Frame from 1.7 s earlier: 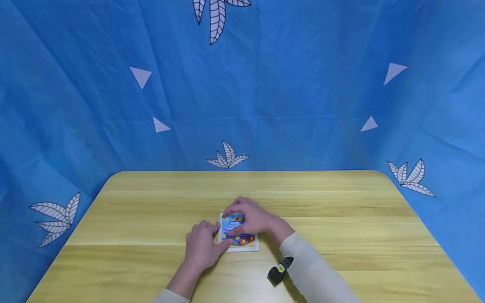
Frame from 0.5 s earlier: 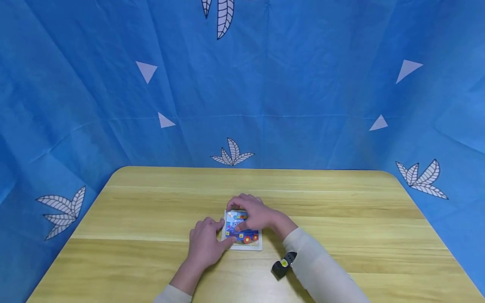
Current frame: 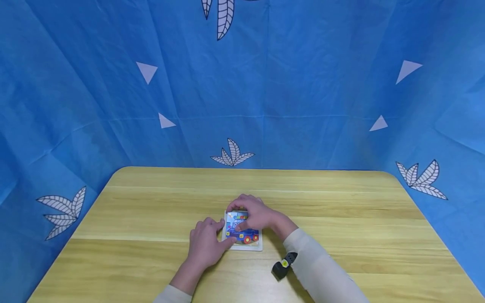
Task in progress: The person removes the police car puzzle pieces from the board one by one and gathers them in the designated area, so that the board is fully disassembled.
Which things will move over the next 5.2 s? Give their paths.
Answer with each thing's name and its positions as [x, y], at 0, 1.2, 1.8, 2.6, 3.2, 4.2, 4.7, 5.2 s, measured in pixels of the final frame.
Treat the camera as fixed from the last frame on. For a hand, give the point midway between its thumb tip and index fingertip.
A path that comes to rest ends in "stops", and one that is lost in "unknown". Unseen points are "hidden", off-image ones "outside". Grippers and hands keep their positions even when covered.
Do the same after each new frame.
light blue corner puzzle piece with yellow mark: [232, 216] [231, 216] [232, 217] [232, 218] [234, 218] [243, 215] [260, 214] [270, 213]
right hand: [233, 220] [233, 218] [235, 214] [236, 213] [235, 217] [247, 215] [264, 214] [274, 211]

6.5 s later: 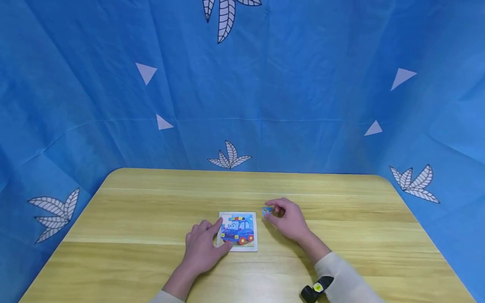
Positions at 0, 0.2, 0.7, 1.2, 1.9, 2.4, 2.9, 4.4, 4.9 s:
right hand: [266, 210] [258, 212] [244, 218] [244, 218] [244, 217] [244, 217] [244, 217] [241, 221] [242, 223]

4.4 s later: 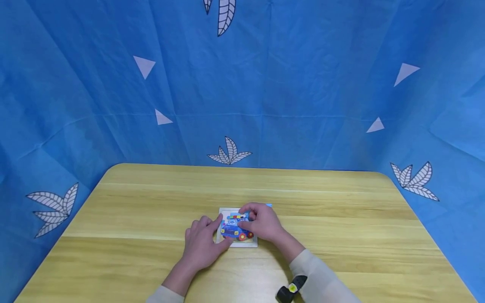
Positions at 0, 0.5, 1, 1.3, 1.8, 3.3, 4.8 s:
puzzle piece with police car roof lights: [238, 217] [238, 219] [244, 221] [256, 222] [272, 217] [283, 209] [284, 208]
right hand: [240, 217] [241, 219] [249, 222] [259, 221] [276, 218] [287, 209] [263, 221]

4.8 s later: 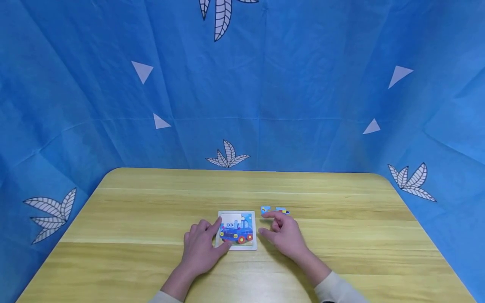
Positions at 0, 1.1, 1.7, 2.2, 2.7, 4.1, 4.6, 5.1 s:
blue corner puzzle piece with sky and car window: [247, 219] [247, 218] [249, 219] [250, 219] [253, 222] [294, 219] [297, 213] [296, 212]
right hand: [261, 223] [251, 220] [253, 220] [254, 220] [257, 223] [298, 218] [300, 212] [300, 211]

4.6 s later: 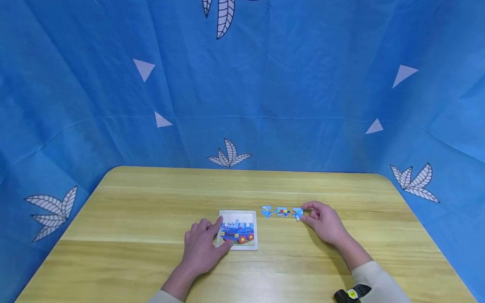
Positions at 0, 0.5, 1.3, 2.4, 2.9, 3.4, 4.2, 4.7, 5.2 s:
right hand: [302, 212] [302, 211] [302, 211] [247, 221] [236, 222] [233, 225] stops

